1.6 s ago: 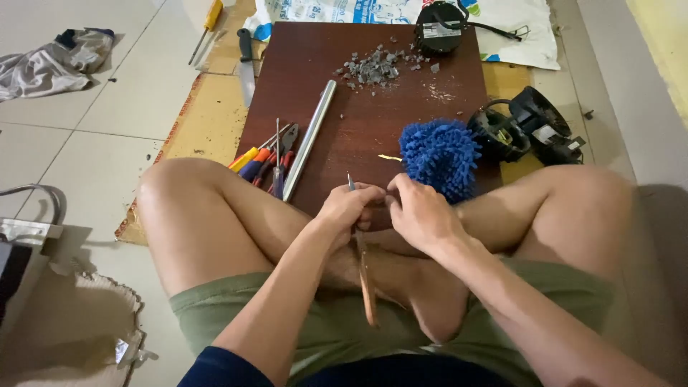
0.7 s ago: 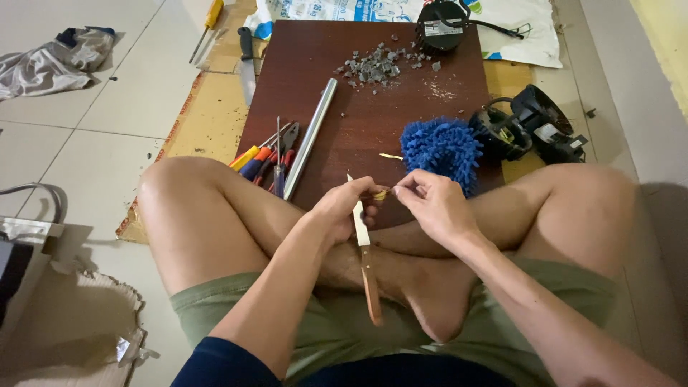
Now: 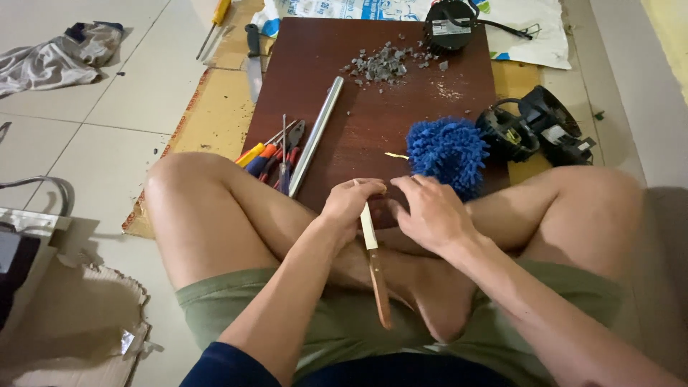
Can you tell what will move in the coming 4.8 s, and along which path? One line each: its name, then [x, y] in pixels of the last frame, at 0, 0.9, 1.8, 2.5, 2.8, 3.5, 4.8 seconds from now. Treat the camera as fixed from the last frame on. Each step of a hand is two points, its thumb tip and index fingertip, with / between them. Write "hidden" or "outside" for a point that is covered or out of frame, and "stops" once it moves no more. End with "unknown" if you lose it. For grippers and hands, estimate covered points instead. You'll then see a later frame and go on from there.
wooden-handled knife: [373, 257] [378, 260] [374, 265] [374, 271] [377, 270] [393, 282] [393, 282]
small coil component with yellow tape: hidden [393, 198] hidden hidden hidden hidden [370, 176]
left hand: [386, 186]/[383, 182] [391, 189]/[390, 190] [381, 183]/[381, 186] [393, 190]/[391, 191] [393, 188]/[393, 187] [393, 183]/[393, 193] [365, 170]/[371, 175]
right hand: [394, 203]/[392, 185] [408, 189]/[415, 190] [393, 198]/[393, 196] [397, 206]/[385, 186] [396, 202]/[401, 191] [405, 191]/[414, 192] [615, 109]/[621, 114]

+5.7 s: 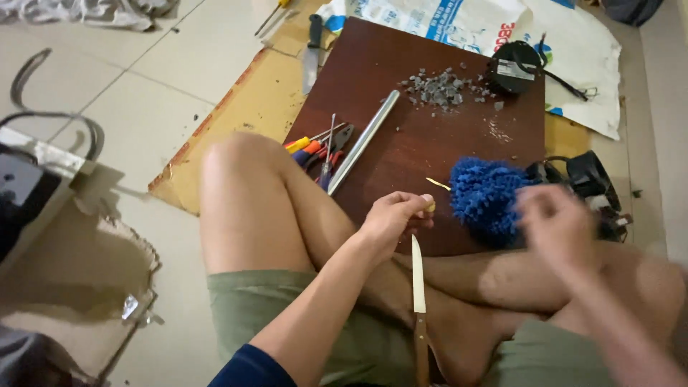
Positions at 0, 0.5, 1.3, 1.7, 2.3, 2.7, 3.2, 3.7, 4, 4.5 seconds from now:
wooden-handled knife: [420, 315] [420, 315] [420, 315] [420, 315] [420, 315] [420, 315] [420, 315] [420, 315] [419, 330] [386, 308]
small coil component with yellow tape: [430, 205] [426, 231] [414, 225] [417, 231] [411, 229] [400, 206] [412, 212] [450, 216] [453, 217] [448, 224]
left hand: [429, 199]/[421, 204] [431, 226]/[422, 225] [421, 235]/[418, 224] [415, 237]/[415, 231] [412, 234]/[419, 223] [406, 209]/[397, 203] [414, 215]/[408, 203] [410, 226]/[387, 212] [405, 258]/[388, 253] [445, 235]/[444, 250]
right hand: [532, 200]/[523, 194] [417, 247]/[409, 228] [422, 233]/[415, 239] [430, 235]/[431, 243] [450, 214]/[447, 221] [447, 215]/[444, 218] [456, 224]/[461, 205] [444, 223]/[444, 204] [458, 220]/[450, 205] [456, 222]/[448, 218]

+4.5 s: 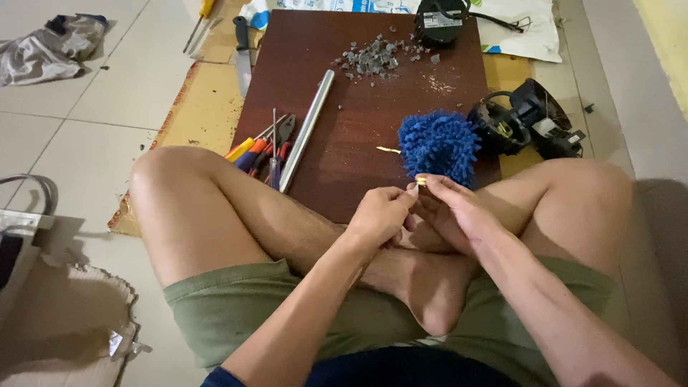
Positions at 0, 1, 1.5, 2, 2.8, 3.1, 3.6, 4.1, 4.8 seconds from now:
wooden-handled knife: [358, 275] hidden hidden hidden hidden hidden hidden hidden [376, 285]
right hand: [427, 180]/[420, 177] [429, 177]/[417, 180] [424, 176]/[420, 187] [417, 181]/[413, 189] [416, 179]/[411, 193] [418, 177]/[414, 193] [421, 178]/[416, 191] [419, 179]/[413, 190] [415, 180]/[410, 192]

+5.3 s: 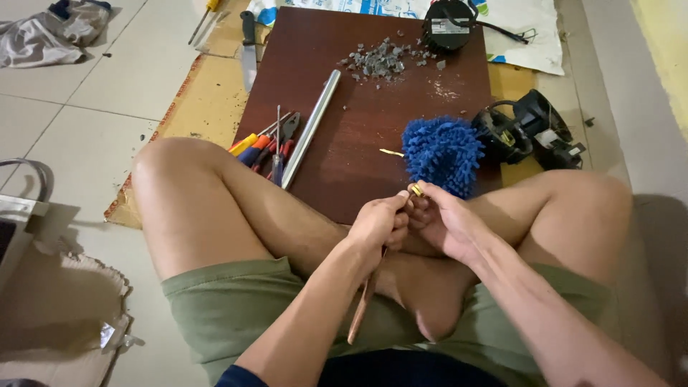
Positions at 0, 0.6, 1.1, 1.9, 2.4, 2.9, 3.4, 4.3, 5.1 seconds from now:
wooden-handled knife: [375, 271] [376, 272] [374, 270] [373, 265] [371, 268] [375, 256] [372, 264] [372, 266] [384, 288]
left hand: [404, 194]/[412, 209] [403, 198]/[410, 211] [401, 197]/[408, 210] [399, 195]/[410, 209] [403, 199]/[410, 212] [384, 186]/[397, 200] [402, 196]/[410, 211] [403, 197]/[408, 211] [407, 200]/[411, 214]
right hand: [415, 180]/[421, 191] [412, 186]/[402, 183] [410, 190]/[401, 181] [407, 190]/[396, 182] [409, 192]/[399, 185] [411, 197]/[400, 192] [409, 190]/[398, 184] stops

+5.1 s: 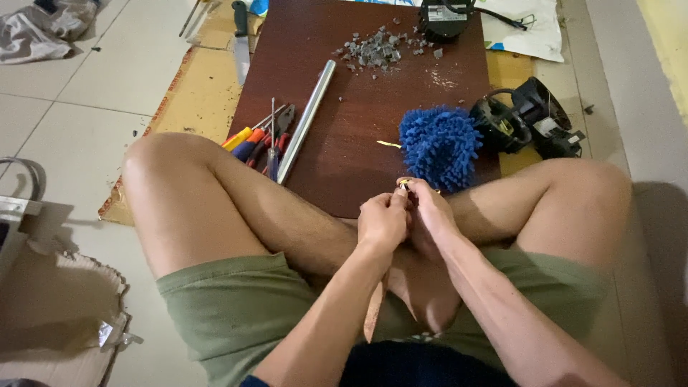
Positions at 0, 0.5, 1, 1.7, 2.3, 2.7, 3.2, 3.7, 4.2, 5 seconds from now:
wooden-handled knife: [382, 282] [378, 317] [374, 265] [372, 273] [372, 271] stops

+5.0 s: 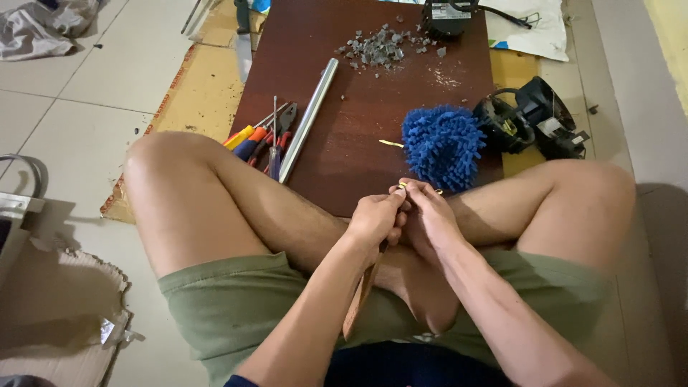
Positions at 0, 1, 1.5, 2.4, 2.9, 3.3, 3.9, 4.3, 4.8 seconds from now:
wooden-handled knife: [373, 266] [379, 258] [383, 252] [378, 255] [380, 251] [381, 252] [377, 254] stops
left hand: [400, 192]/[409, 207] [408, 200]/[402, 209] [406, 196]/[401, 207] [406, 196]/[398, 211] [405, 188]/[390, 199] [401, 190]/[394, 204] [405, 181]/[401, 200] [399, 192]/[397, 205] [403, 188]/[406, 199]

